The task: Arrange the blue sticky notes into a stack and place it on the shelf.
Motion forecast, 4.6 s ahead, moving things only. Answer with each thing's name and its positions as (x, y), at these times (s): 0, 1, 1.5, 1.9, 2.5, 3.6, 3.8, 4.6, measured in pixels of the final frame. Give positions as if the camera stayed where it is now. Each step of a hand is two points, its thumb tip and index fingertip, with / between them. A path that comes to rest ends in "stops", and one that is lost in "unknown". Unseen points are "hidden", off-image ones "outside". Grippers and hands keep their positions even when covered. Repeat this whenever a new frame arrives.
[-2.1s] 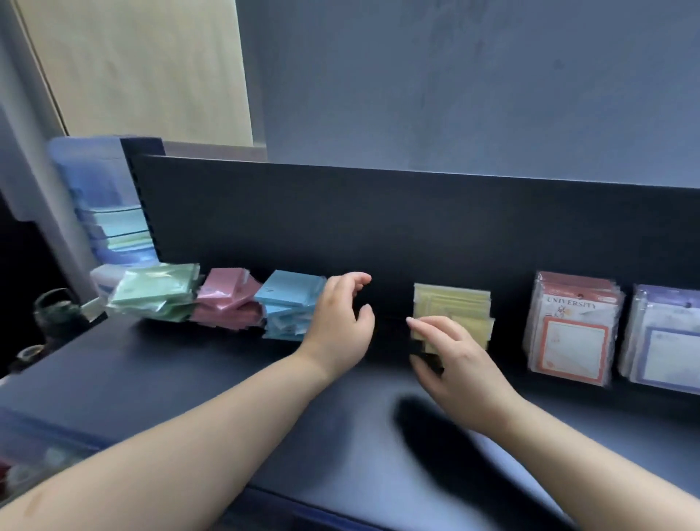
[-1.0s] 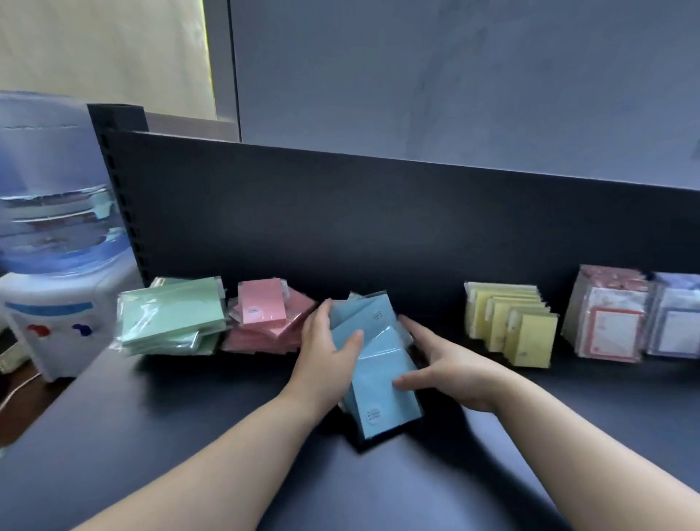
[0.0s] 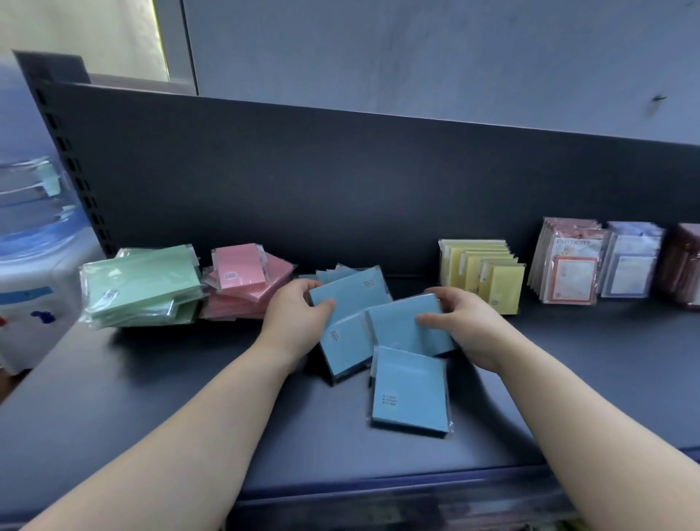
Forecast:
large blue sticky note packs: (350, 293) (353, 238) (343, 222) (342, 275) (401, 260) (377, 287) (374, 291) (372, 318)
left hand: (328, 299)/(327, 289) (320, 263)/(331, 260) (325, 284)/(334, 260) (329, 267)/(341, 265) (310, 272)/(322, 255) (359, 312)/(346, 298) (344, 312)/(346, 302) (361, 307)/(358, 289)
right hand: (414, 319)/(420, 294) (397, 256)/(397, 249) (392, 260)/(389, 258) (395, 269)/(393, 261) (427, 247)/(435, 235) (402, 279)/(398, 280) (400, 280)/(396, 279) (386, 302)/(404, 251)

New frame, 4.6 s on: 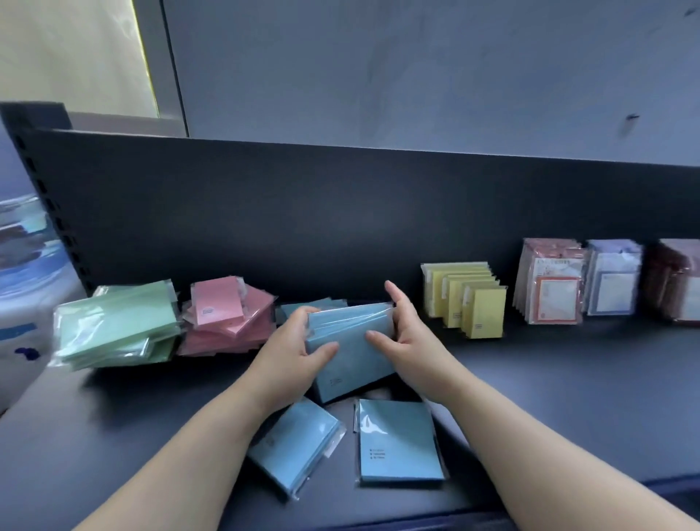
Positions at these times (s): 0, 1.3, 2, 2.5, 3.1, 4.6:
large blue sticky note packs: (350, 350) (396, 285) (388, 281) (415, 288) stops
square blue sticky note pack: hidden (365, 392) (365, 392) (365, 392) (437, 383) (445, 389)
square blue sticky note pack: hidden hidden hidden hidden (333, 379) (332, 358)
left hand: (338, 340)/(334, 323) (346, 302)/(321, 282) (332, 307)/(321, 282) (315, 334)/(308, 305) (344, 364)/(306, 327) (333, 358)/(315, 322)
right hand: (364, 334)/(381, 280) (390, 297)/(377, 273) (393, 294)/(390, 257) (367, 346)/(359, 315) (444, 380)/(415, 368) (386, 283)/(374, 266)

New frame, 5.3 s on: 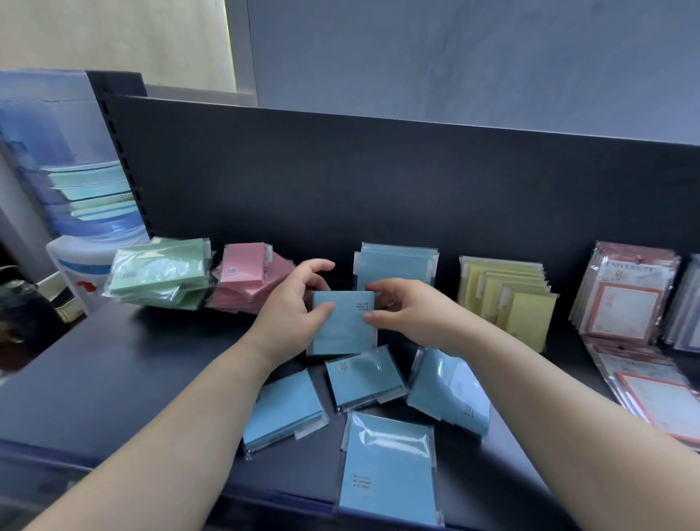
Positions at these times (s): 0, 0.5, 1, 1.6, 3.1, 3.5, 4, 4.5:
square blue sticky note pack: (451, 391) (451, 391) (451, 391) (451, 391) (405, 296) (401, 316) stops
square blue sticky note pack: (343, 322) (353, 275) (396, 286) (401, 288) (405, 275) stops
small blue sticky note pack: (364, 378) (364, 378) (364, 378) (367, 366) (343, 331) (340, 329) stops
left hand: (332, 300)/(337, 263) (327, 286)/(328, 279) (362, 343)/(358, 327) (369, 380)/(366, 341) (343, 324)/(336, 303) (352, 349)/(318, 318) (340, 335)/(321, 310) (343, 334)/(321, 311)
right hand: (363, 312)/(362, 288) (371, 309)/(380, 288) (409, 278)/(407, 262) (406, 312)/(413, 283) (421, 280)/(438, 257) (375, 393)/(379, 319) (358, 394)/(362, 338) (369, 485)/(377, 419)

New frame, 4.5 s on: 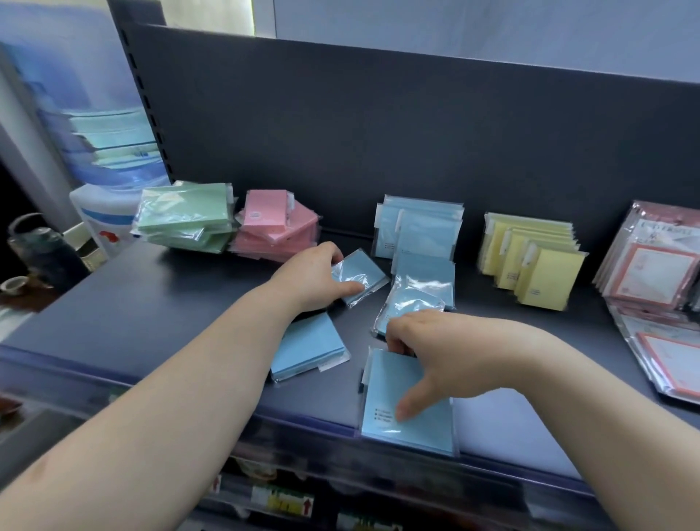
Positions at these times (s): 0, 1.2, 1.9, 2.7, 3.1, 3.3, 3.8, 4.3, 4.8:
square blue sticky note pack: (408, 402) (411, 313) (411, 313) (411, 313) (411, 313) (413, 311) (418, 306) (422, 302) (422, 308)
small blue sticky note pack: (308, 346) (308, 346) (315, 340) (376, 298) (349, 243) (346, 257) (372, 272) (425, 270) (423, 291)
small blue sticky note pack: (359, 275) (352, 255) (379, 273) (384, 269) (344, 232) (341, 249) (366, 267) hidden hidden
small blue sticky note pack: (407, 308) hidden hidden hidden (408, 307) (411, 290) (382, 269) (427, 265) (425, 287)
left hand: (363, 284)/(341, 261) (344, 243)/(348, 235) (310, 379)/(292, 327) (383, 269)/(383, 264) (342, 233)/(351, 226) (340, 252)/(348, 244) (362, 235)/(389, 253) (422, 240)/(428, 246) (416, 280)/(418, 276)
right hand: (387, 415)/(396, 359) (380, 270)/(380, 236) (391, 267)/(390, 256) (397, 256)/(402, 242) (410, 346)/(392, 297) (412, 296)/(418, 298) (379, 299)/(367, 282) (453, 241)/(454, 280) (424, 284)/(433, 293)

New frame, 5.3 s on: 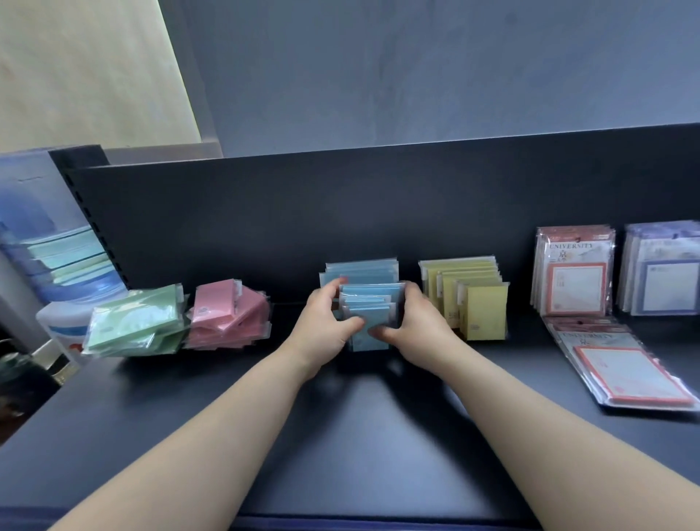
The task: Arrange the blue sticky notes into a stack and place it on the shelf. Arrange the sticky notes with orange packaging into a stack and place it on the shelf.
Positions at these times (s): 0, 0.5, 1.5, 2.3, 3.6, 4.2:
small blue sticky note pack: (367, 321) (372, 307) (375, 313) stops
small blue sticky note pack: (367, 327) (372, 311) (375, 317) stops
orange-packaged sticky notes: (619, 366) (619, 366) (619, 366) (619, 366) (625, 367) (636, 338)
left hand: (367, 322)/(350, 280) (382, 323)/(342, 289) (348, 282)/(340, 278) (350, 302)/(331, 285) (601, 389)/(610, 359) (593, 329)/(610, 308)
right hand: (368, 330)/(388, 288) (367, 326)/(395, 278) (372, 338)/(391, 282) (373, 340)/(390, 276) (642, 371)/(659, 383) (632, 359)/(639, 276)

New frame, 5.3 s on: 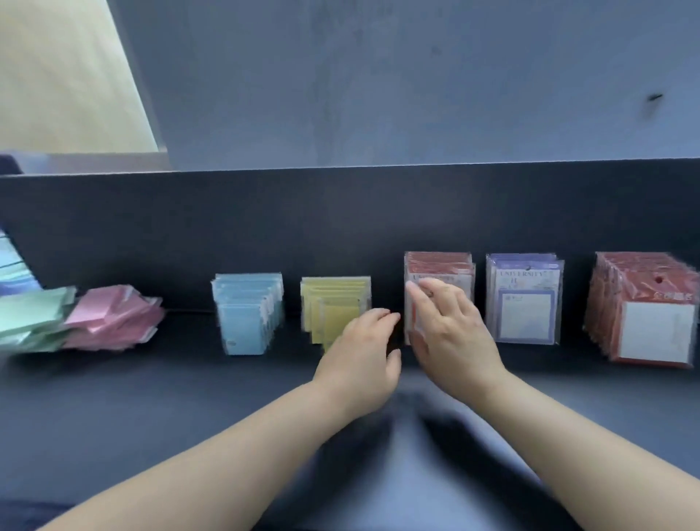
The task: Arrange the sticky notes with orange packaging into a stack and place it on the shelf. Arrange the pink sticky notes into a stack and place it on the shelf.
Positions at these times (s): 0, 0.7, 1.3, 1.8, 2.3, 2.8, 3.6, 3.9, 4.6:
orange-packaged sticky notes: (440, 298) (394, 311) stops
small pink sticky note pack: (98, 304) (98, 304) (98, 315) (86, 389) (74, 394) (57, 400) (64, 402) (64, 386) (63, 390)
square pink sticky note pack: (126, 315) (126, 315) (99, 324) (113, 346) (119, 326) (105, 416) stops
small pink sticky note pack: hidden hidden hidden (48, 317) (48, 317) (48, 317) (33, 383) stops
small pink sticky note pack: hidden hidden hidden hidden hidden (93, 312) (115, 312) (72, 335) (53, 378)
large pink sticky note packs: (112, 337) (112, 337) (112, 337) (112, 337) (112, 337) (112, 337) (112, 337) (112, 337) (131, 324)
left hand: (398, 343)/(397, 303) (81, 339)/(90, 309) (63, 342)/(73, 331) (66, 370)/(83, 349) (52, 375)/(74, 352) (48, 367)/(65, 356) (53, 394)/(80, 344) (48, 412)/(82, 346) (54, 367)/(75, 333)
right hand: (416, 329)/(414, 287) (129, 342)/(133, 317) (93, 339)/(105, 307) (108, 356)/(130, 320) (134, 330)/(133, 318) (117, 343)/(123, 332) (123, 331)/(131, 307) (82, 345)/(95, 334) (113, 327)/(162, 310)

